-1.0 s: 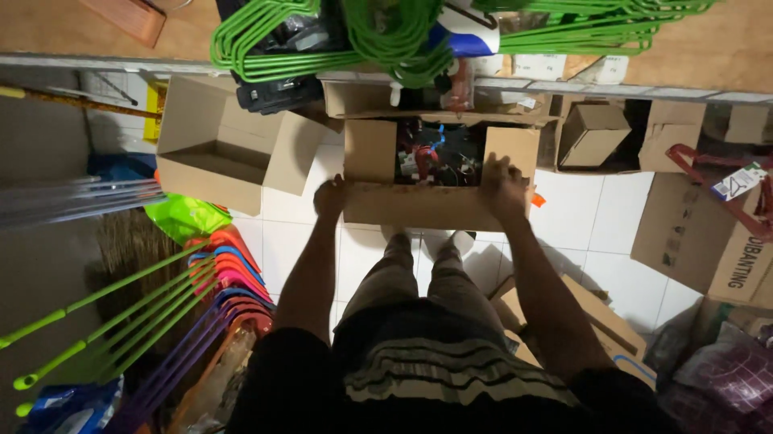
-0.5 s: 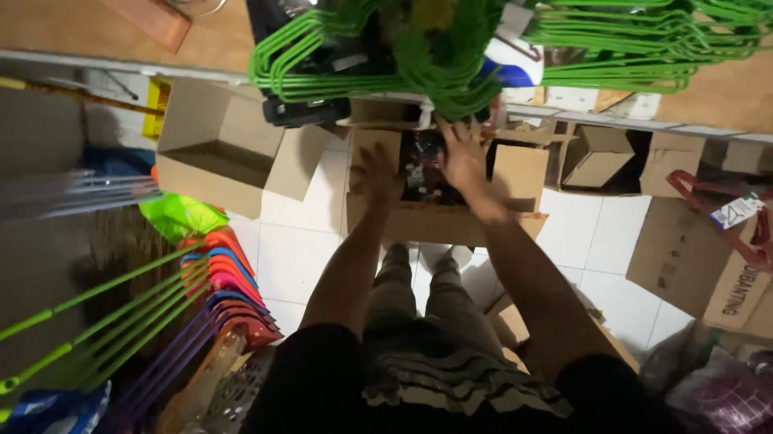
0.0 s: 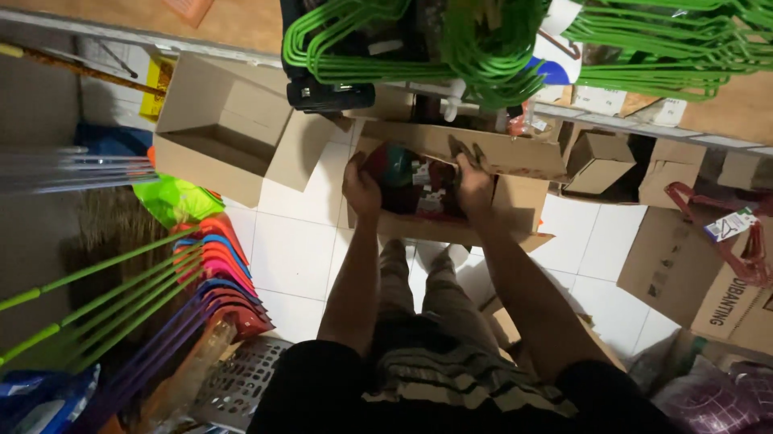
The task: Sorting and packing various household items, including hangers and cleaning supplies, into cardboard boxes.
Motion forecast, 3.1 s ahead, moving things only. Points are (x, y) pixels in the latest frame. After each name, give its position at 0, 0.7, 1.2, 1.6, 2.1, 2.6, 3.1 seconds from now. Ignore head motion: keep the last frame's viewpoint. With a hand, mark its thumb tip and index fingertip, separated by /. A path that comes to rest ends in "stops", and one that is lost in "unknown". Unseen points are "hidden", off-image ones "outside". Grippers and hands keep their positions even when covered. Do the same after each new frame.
brown cardboard box filled with small items: (447, 188) (446, 190) (455, 188) (461, 187) (460, 199) (445, 200) (451, 213)
left hand: (361, 172)/(361, 153) (345, 163)/(346, 145) (410, 198)/(404, 181) (389, 206)/(378, 175) (396, 215)/(362, 177) (370, 194)/(346, 183) (350, 179)/(364, 172)
right hand: (461, 168)/(457, 150) (419, 169)/(413, 156) (465, 241)/(470, 198) (494, 215)/(546, 181) (516, 221)/(564, 189) (530, 200)/(534, 195) (544, 207)/(527, 204)

